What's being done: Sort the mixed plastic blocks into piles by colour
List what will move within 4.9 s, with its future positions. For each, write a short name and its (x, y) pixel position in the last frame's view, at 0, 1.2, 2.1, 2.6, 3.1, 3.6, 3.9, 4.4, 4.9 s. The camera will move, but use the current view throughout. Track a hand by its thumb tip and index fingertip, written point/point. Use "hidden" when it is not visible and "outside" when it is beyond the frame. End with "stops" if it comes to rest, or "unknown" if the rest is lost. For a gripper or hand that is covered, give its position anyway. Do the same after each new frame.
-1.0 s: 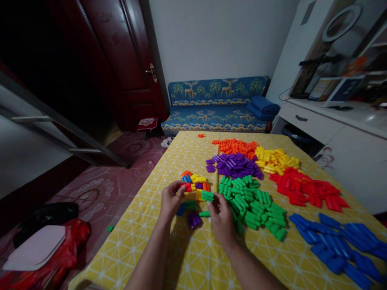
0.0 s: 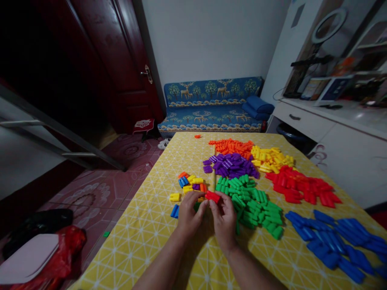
red block: (213, 197) (275, 178) hidden hidden hidden hidden hidden hidden hidden
orange block: hidden hidden hidden (256, 164) (246, 144) hidden hidden hidden hidden
left hand: (206, 201)/(207, 195) (209, 203)/(211, 204) (208, 202)/(211, 204) (207, 202)/(210, 204) (207, 202)/(210, 204) (191, 198)/(198, 192) (188, 188)/(201, 171) (197, 187)/(205, 183) (196, 186)/(199, 180)
right hand: (213, 201)/(215, 194) (275, 185)/(281, 181) unknown

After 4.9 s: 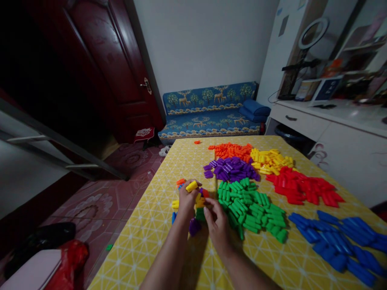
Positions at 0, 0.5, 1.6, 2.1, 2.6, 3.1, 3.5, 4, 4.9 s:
bunch of yellow blocks: (192, 186) (199, 194) (214, 197) (277, 158) hidden hidden hidden hidden hidden
green blocks: (200, 214) (200, 214) (200, 214) (200, 214) (199, 214) (198, 214) (197, 210) (199, 212) (209, 210)
left hand: (198, 192)/(200, 186) (206, 198)/(204, 186) (198, 193)/(206, 191) (202, 192)/(208, 192) (203, 192)/(208, 192) (190, 191)/(183, 177) (190, 195)/(193, 188) (181, 183)/(186, 183) (185, 187)/(190, 186)
right hand: (207, 209)/(206, 200) (210, 207)/(210, 196) (214, 204)/(217, 194) (274, 158)/(279, 154) (258, 160)/(265, 152) (203, 220)/(201, 201) (196, 230)/(189, 215) (194, 226)/(193, 212) (208, 209)/(208, 205)

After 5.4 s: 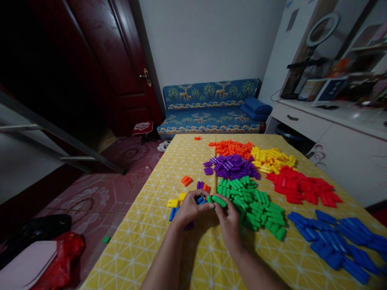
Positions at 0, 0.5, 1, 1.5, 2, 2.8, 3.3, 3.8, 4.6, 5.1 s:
blue block: (200, 200) (197, 197) (206, 201) (209, 194) (225, 218) (226, 220) (215, 225) (218, 220) (232, 205) (237, 214)
blue block: (173, 213) (173, 213) (173, 213) (173, 213) (173, 213) hidden hidden hidden (210, 214) (214, 222)
purple block: (189, 225) (189, 225) hidden hidden hidden (189, 223) hidden hidden (204, 202) (214, 213)
wide yellow block: (199, 195) (199, 195) (199, 195) (199, 195) (199, 195) (199, 195) (199, 195) (205, 193) (207, 187) (224, 198)
green blocks: (218, 201) (257, 189) hidden hidden hidden hidden hidden hidden hidden hidden
small green block: (210, 199) (206, 193) (214, 197) (248, 191) hidden hidden hidden hidden hidden hidden
left hand: (215, 206)/(211, 200) (210, 196)/(209, 191) (218, 201)/(217, 199) (193, 182)/(208, 180) (206, 194)/(222, 188) (187, 232)/(195, 213) (198, 205)/(202, 199) (204, 195)/(204, 187) (204, 186)/(210, 189) (218, 194)/(221, 197)
right hand: (215, 202)/(214, 196) (254, 189)/(255, 182) (215, 208)/(214, 196) (246, 192)/(246, 185) (227, 201)/(219, 193) (223, 223)/(217, 214) (211, 226)/(207, 218) (213, 222)/(210, 210) (231, 206)/(234, 194) (228, 205)/(229, 199)

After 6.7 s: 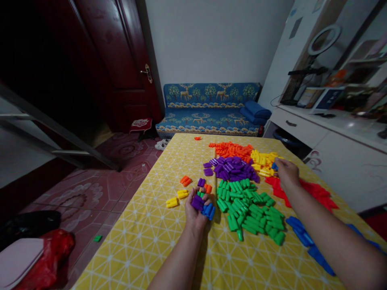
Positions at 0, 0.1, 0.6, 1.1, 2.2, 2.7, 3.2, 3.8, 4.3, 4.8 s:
blue block: (275, 166) (262, 165) (236, 160) (283, 189) hidden hidden hidden hidden hidden hidden
blue block: (208, 211) (209, 210) (208, 210) (211, 211) (211, 211) (301, 205) (304, 213) (304, 213) hidden hidden
purple block: (197, 203) (198, 202) (197, 203) (199, 203) (199, 202) (198, 203) (201, 204) (234, 199) (229, 210) (228, 209)
left hand: (196, 189)/(198, 189) (196, 189)/(198, 188) (196, 189)/(198, 189) (196, 189)/(198, 189) (196, 188)/(200, 186) (193, 189)/(199, 184) (194, 187)/(205, 181) (225, 200)/(227, 189) (202, 188)/(190, 173) (203, 187)/(201, 180)
right hand: (274, 157)/(273, 162) (262, 156)/(262, 161) (237, 156)/(240, 157) (287, 184)/(287, 180) (211, 217)/(204, 203) (298, 210)/(300, 202) (253, 205)/(249, 200) (231, 206)/(236, 193) (227, 216)/(232, 203) (227, 217)/(231, 202)

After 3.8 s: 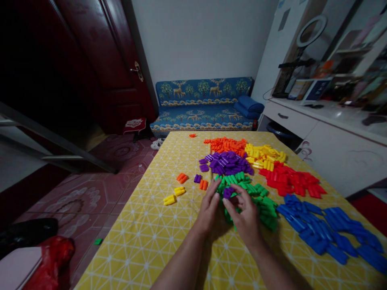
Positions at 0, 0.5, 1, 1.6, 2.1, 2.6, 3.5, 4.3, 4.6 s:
purple block: (229, 193) (224, 203) (223, 203) (227, 186) (224, 158) hidden hidden hidden hidden
orange block: (182, 178) (182, 178) (189, 179) (189, 176) (192, 176) (195, 178) hidden (200, 186) (196, 184)
yellow block: (169, 200) (169, 200) (169, 200) (169, 200) (169, 200) (169, 200) (169, 200) (182, 191) (189, 190)
yellow block: (180, 191) hidden hidden (193, 193) (195, 196) (195, 197) hidden (195, 194) (192, 188)
left hand: (219, 194)/(220, 183) (198, 185)/(186, 171) (199, 183)/(197, 177) (190, 177)/(191, 173) (193, 176)/(194, 174) (190, 176)/(193, 172) (184, 175)/(188, 173) (188, 193)/(189, 189) (201, 190)/(200, 187)
right hand: (226, 199)/(230, 186) (223, 210)/(227, 196) (223, 210)/(226, 196) (231, 187)/(229, 179) (224, 158)/(222, 155) (194, 183)/(191, 172) (195, 201)/(190, 194) (194, 195)/(191, 187) (197, 193)/(192, 183)

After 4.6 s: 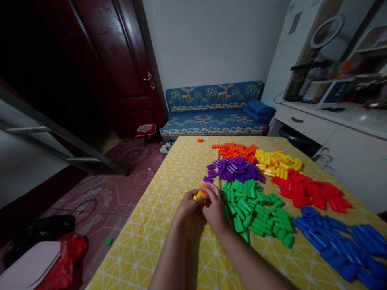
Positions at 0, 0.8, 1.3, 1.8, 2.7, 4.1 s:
orange block: (204, 190) (199, 206) (201, 201) (229, 189) (239, 147) hidden
orange block: hidden (199, 206) (201, 202) (228, 190) (239, 147) hidden
yellow block: (197, 196) (186, 186) (188, 184) (190, 184) (194, 186) hidden
yellow block: (200, 194) (186, 191) (188, 191) (189, 191) (192, 190) hidden
left hand: (209, 196)/(208, 193) (176, 183)/(183, 178) (180, 183)/(185, 177) (187, 183)/(192, 177) (191, 183)/(193, 178) (196, 184)/(197, 178)
right hand: (205, 199)/(200, 189) (199, 207)/(193, 204) (200, 203)/(195, 196) (226, 192)/(224, 185) (235, 154)/(233, 147) (220, 195)/(215, 189)

